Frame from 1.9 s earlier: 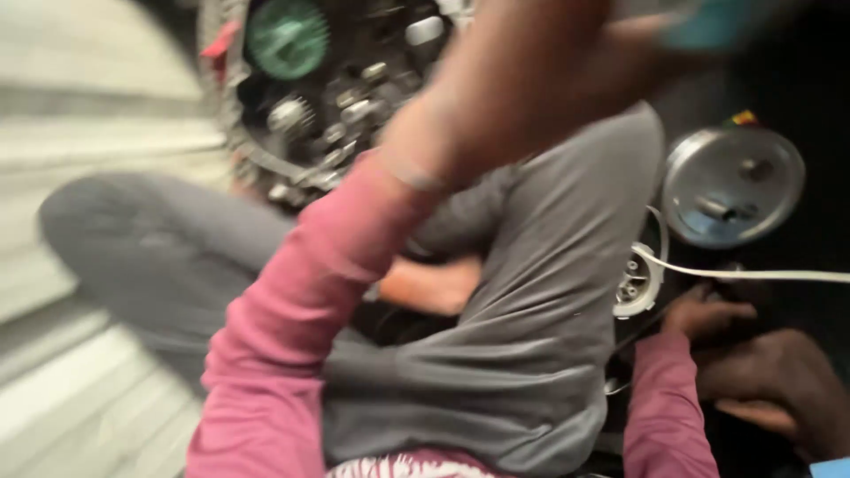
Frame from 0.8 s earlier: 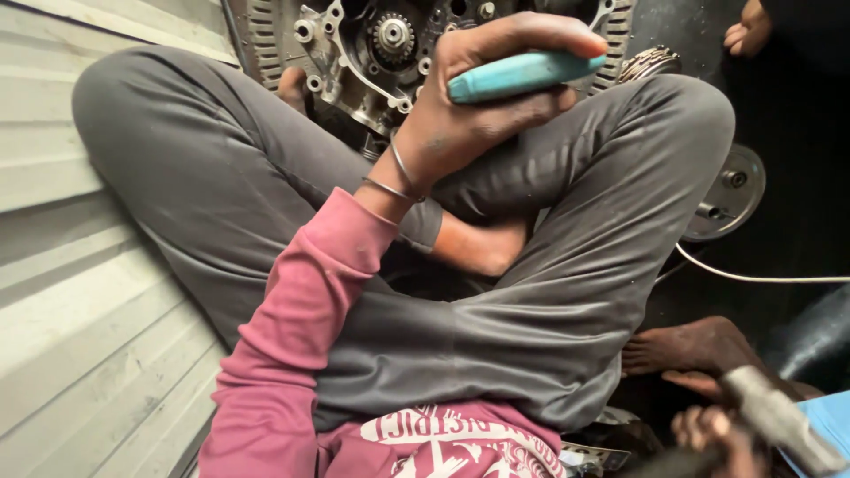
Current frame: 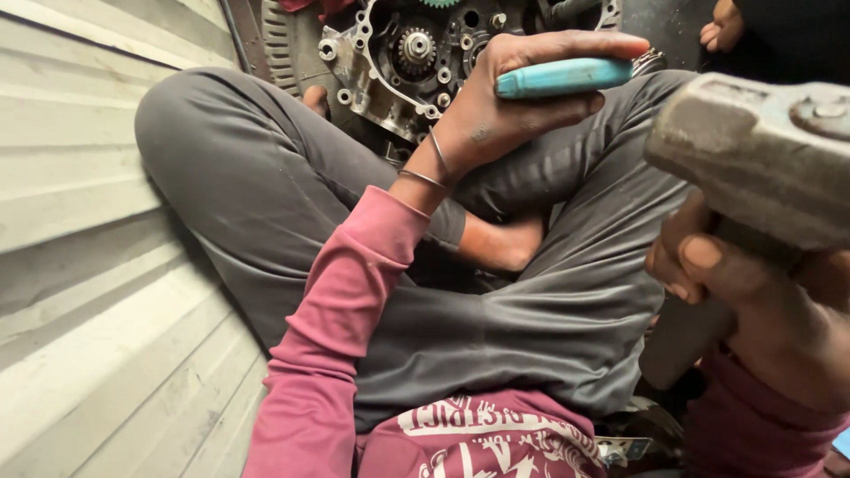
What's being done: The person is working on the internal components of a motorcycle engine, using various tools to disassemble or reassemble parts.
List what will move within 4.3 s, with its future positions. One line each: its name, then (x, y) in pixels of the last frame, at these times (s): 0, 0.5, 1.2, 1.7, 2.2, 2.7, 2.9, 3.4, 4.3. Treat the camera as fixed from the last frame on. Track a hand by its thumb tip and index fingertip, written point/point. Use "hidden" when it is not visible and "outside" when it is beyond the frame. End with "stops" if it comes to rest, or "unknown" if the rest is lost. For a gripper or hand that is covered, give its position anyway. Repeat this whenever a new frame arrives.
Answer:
teal-handled tool: (563, 77) (540, 83) (549, 75) (554, 85) (548, 89) (539, 103) (545, 106) (521, 121) (587, 321)
steel hammer with dark handle: (757, 179) (711, 131) (714, 124) (743, 128) (721, 105) (709, 159) (720, 151) (668, 136) (711, 319)
left hand: (599, 108)/(628, 54) (598, 120)/(629, 53) (597, 111)/(618, 48) (581, 120)/(613, 68) (579, 130)/(598, 70) (575, 139)/(608, 86) (579, 140)/(612, 93) (573, 160)/(591, 122) (599, 375)/(620, 322)
right hand: (696, 239)/(691, 212) (637, 204)/(644, 207) (643, 193)/(633, 159) (676, 194)/(674, 173) (668, 209)/(665, 224) (655, 240)/(651, 228) (662, 225)/(641, 198) (607, 210)/(601, 198) (638, 353)/(636, 300)

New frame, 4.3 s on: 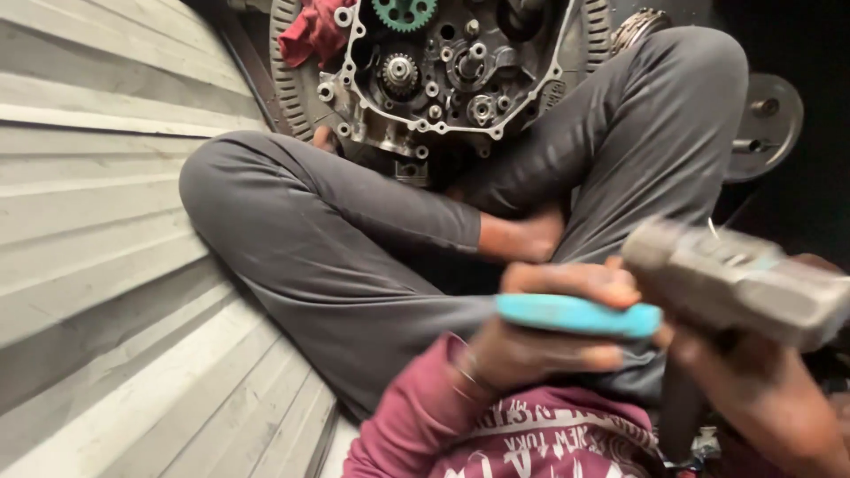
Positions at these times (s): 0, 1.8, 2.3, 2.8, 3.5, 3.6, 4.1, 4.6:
teal-handled tool: (578, 316) hidden hidden (662, 388) (630, 256) (636, 255) (691, 363) (735, 233)
steel hammer with dark handle: (730, 289) hidden hidden (694, 382) (692, 283) (693, 277) (726, 411) (753, 264)
left hand: (595, 367)/(612, 312) (511, 124)/(504, 102) (518, 122)/(511, 101) (497, 97)/(496, 77) (500, 116)/(466, 120) (504, 116)/(468, 119) (526, 117)/(482, 102) (531, 107)/(478, 101)

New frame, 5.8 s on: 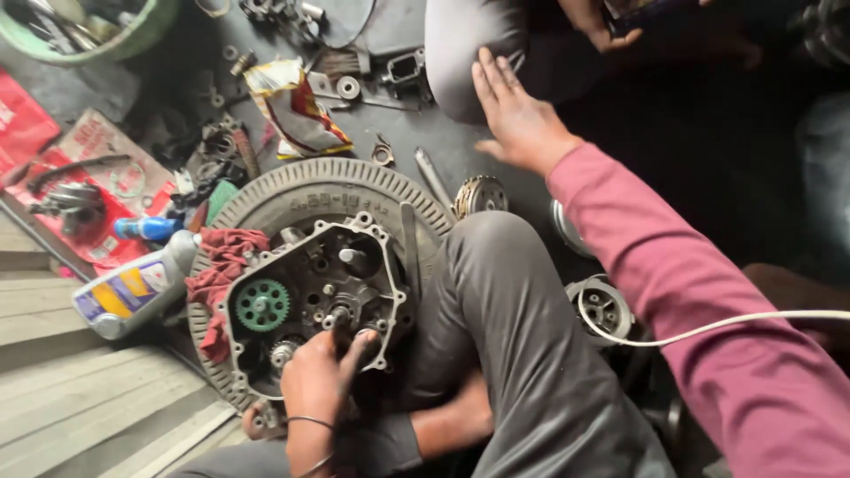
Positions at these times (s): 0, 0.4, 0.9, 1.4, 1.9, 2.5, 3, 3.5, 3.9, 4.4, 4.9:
left hand: (369, 335)/(339, 351) (369, 330)/(340, 338) (327, 358)/(331, 338) (353, 370)/(350, 337) (359, 373)/(345, 330) (355, 376)/(346, 336) (372, 369)/(354, 333) (372, 364)/(361, 329) (368, 364)/(359, 330) stops
right hand: (472, 124)/(482, 53) (475, 106)/(484, 33) (363, 324)/(341, 317) (401, 301)/(365, 298) (768, 333)/(767, 325) (409, 352)/(372, 338) (407, 344)/(366, 326) (388, 340)/(363, 322) (392, 343)/(365, 327) (390, 349)/(360, 334) (597, 428)/(581, 423)

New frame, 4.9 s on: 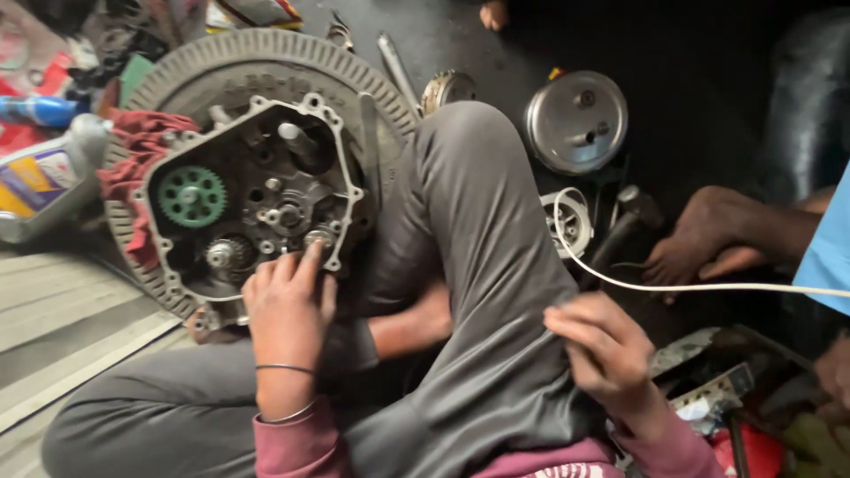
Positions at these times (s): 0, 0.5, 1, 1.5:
left hand: (329, 279)/(317, 240) (332, 275)/(320, 235) (331, 283)/(321, 245) (536, 292)/(547, 251)
right hand: (570, 320)/(557, 315) (640, 176)/(641, 174) (644, 135)/(648, 132) (545, 276)/(540, 261)

